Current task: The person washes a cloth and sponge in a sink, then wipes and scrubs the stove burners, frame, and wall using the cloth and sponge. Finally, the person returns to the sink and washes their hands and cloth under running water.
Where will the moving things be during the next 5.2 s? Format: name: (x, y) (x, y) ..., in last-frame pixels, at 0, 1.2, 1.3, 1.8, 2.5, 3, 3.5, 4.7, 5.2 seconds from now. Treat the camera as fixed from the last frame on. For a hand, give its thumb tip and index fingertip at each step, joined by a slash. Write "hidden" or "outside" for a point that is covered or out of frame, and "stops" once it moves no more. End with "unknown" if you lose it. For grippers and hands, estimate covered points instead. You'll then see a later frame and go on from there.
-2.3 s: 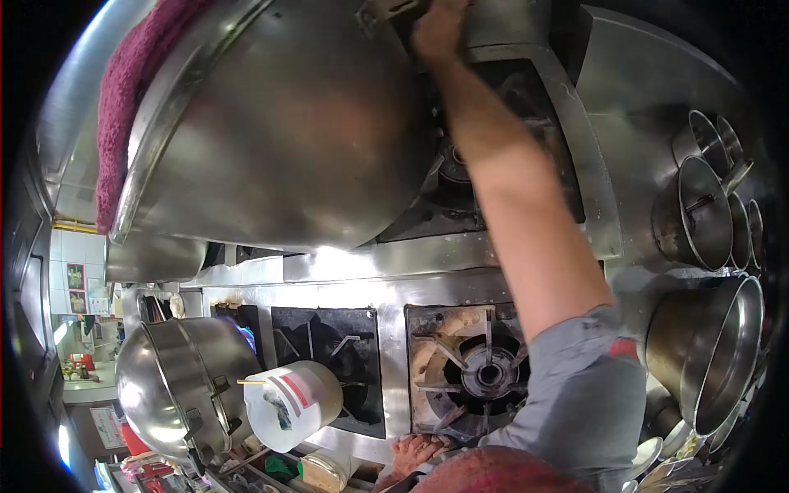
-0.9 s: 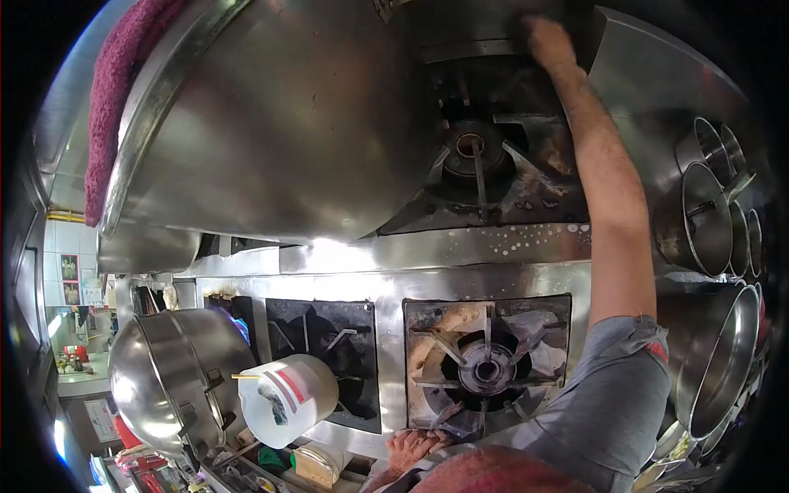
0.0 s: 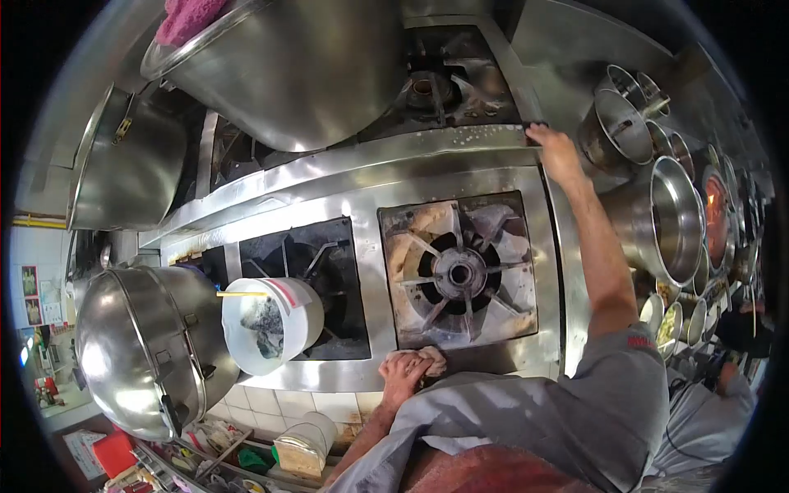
dark blue-green scouring sponge: (533, 133) (481, 26) (481, 23) (494, 56) (516, 131) (435, 17) hidden hidden hidden
right hand: (543, 137)/(528, 125) (493, 32)/(486, 26) (488, 28)/(484, 24) (492, 152)/(483, 142) (528, 119)/(512, 104) (444, 18)/(443, 17) outside outside outside

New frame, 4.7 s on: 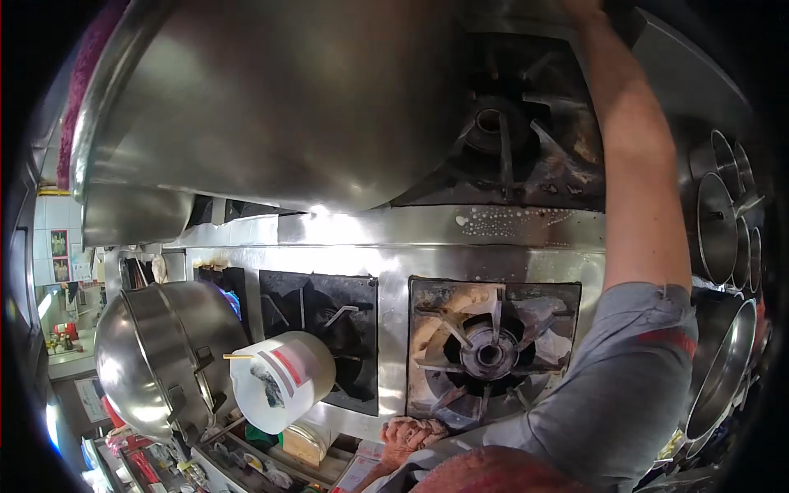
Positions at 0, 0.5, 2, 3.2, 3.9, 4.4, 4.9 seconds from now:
beige cleaning cloth: (425, 430) (426, 429) (404, 452) (415, 440) hidden hidden hidden
dark blue-green scouring sponge: hidden hidden (260, 387) (609, 154) hidden hidden hidden
left hand: (428, 444)/(430, 431) (428, 444)/(430, 430) (407, 458)/(410, 454) (417, 456)/(414, 438) unknown
right hand: outside outside (281, 398)/(278, 388) (609, 155)/(605, 147) (488, 24)/(486, 23) unknown

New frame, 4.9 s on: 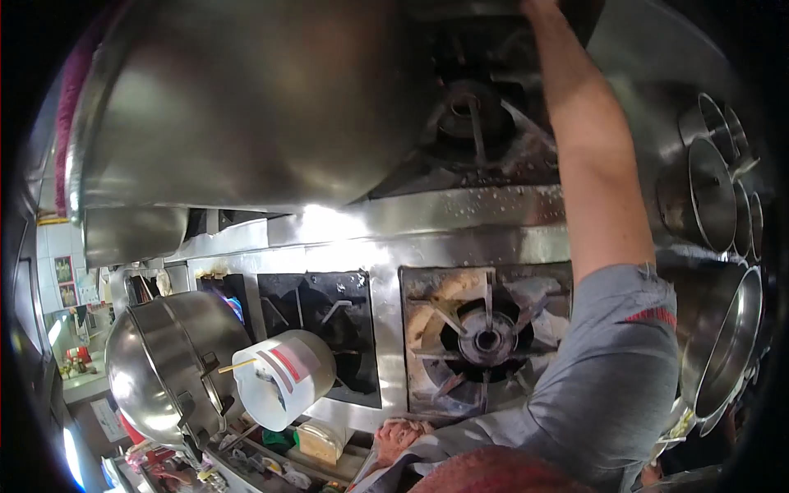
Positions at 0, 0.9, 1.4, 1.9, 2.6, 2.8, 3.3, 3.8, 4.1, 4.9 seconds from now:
beige cleaning cloth: hidden (412, 428) (411, 430) (408, 431) (410, 429) (408, 429) (411, 429) (418, 428) (419, 432) (359, 473)
dark blue-green scouring sponge: hidden hidden hidden hidden hidden hidden (466, 2) (586, 108) (511, 183) (276, 391)

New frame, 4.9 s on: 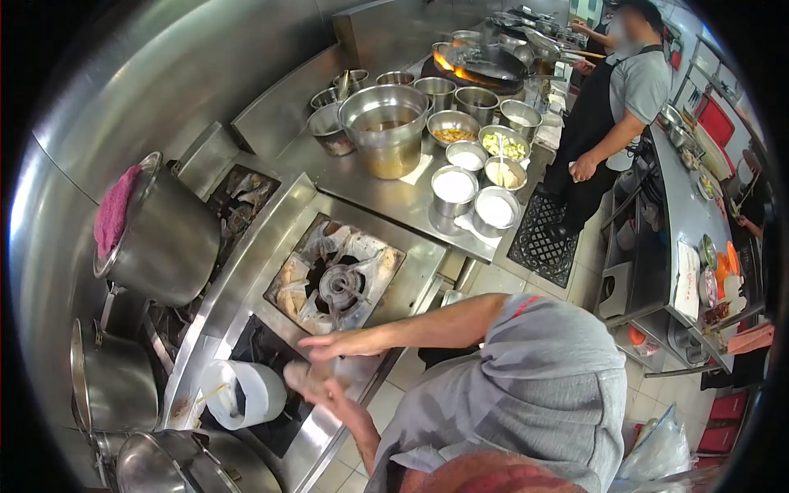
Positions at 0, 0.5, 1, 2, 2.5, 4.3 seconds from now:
beige cleaning cloth: (306, 376) (262, 214) (268, 193) (282, 237) (392, 295) (214, 147)
left hand: (337, 379)/(312, 370) (340, 420)/(324, 419) (370, 439)/(364, 448) (399, 436)/(396, 444) (395, 441)/(390, 445) (346, 420)/(348, 423)
right hand: (311, 353)/(298, 349) (256, 217)/(257, 204) (269, 210)/(263, 205) (288, 243)/(282, 245) (402, 318)/(394, 318) (208, 141)/(206, 144)

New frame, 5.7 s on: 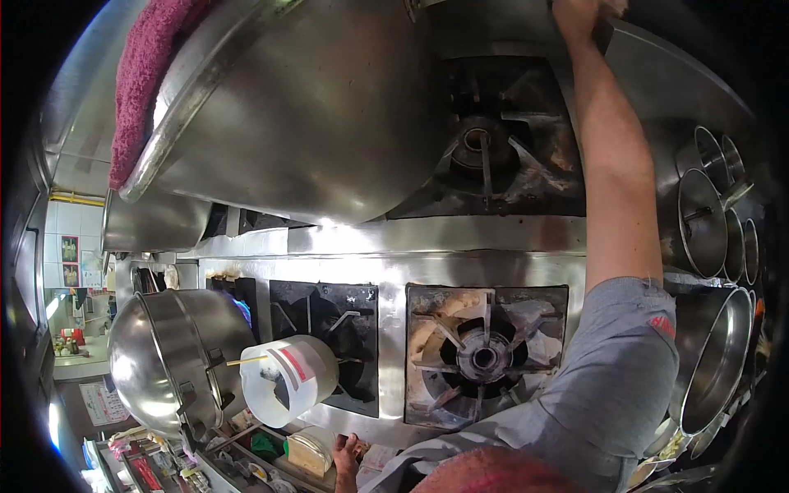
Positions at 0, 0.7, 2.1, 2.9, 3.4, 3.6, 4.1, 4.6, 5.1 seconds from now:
beige cleaning cloth: (607, 7) (602, 172) (339, 443) (345, 428) stops
dark blue-green scouring sponge: (281, 391) (281, 391) hidden (262, 396) (273, 360) (254, 366) (259, 403) (254, 384) (261, 385)
left hand: (355, 438)/(354, 432) (353, 436)/(353, 434) (345, 462)/(332, 449) (267, 416)/(252, 408) (272, 404)/(268, 394) (278, 401)/(273, 390) (249, 407)/(238, 399) (254, 403)/(250, 397) (256, 406)/(250, 407)
right hand: outside (582, 198)/(587, 190) (281, 381)/(285, 368) (272, 400)/(261, 396) (268, 360)/(251, 349) (242, 364)/(232, 350) (262, 403)/(253, 396) (269, 385)/(264, 370) (287, 388)/(285, 371)

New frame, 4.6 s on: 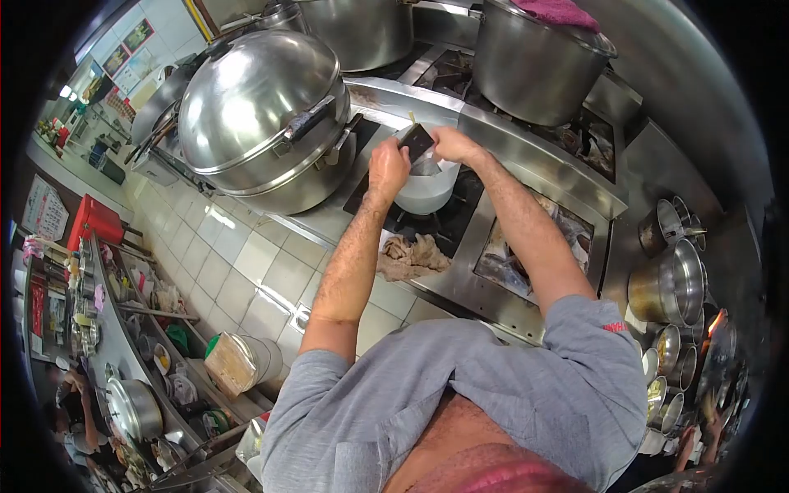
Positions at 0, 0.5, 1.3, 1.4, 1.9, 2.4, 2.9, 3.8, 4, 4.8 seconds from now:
beige cleaning cloth: (412, 256) (412, 256) (412, 256) (412, 256) (428, 254) (443, 255) (570, 135) (581, 156) stops
dark blue-green scouring sponge: (415, 143) (410, 153) (415, 141) (416, 140) (419, 133) (432, 130) (603, 140) (685, 49) (672, 47) (670, 49)
left hand: (410, 151)/(402, 149) (411, 154)/(402, 152) (431, 131)/(425, 126) (445, 144)/(440, 133) (422, 269)/(416, 243) (435, 265)/(440, 249) (576, 147)/(564, 134) (581, 150)/(571, 148) (580, 149)/(571, 148) (577, 153)/(566, 153)
right hand: (424, 153)/(426, 143) (421, 174)/(422, 165) (414, 110)/(415, 111) (421, 116)/(423, 112) (423, 120)/(419, 122) (453, 112)/(437, 115) (623, 133)/(608, 125) (675, 42)/(690, 47) (660, 44)/(673, 42) (660, 43)/(669, 37)

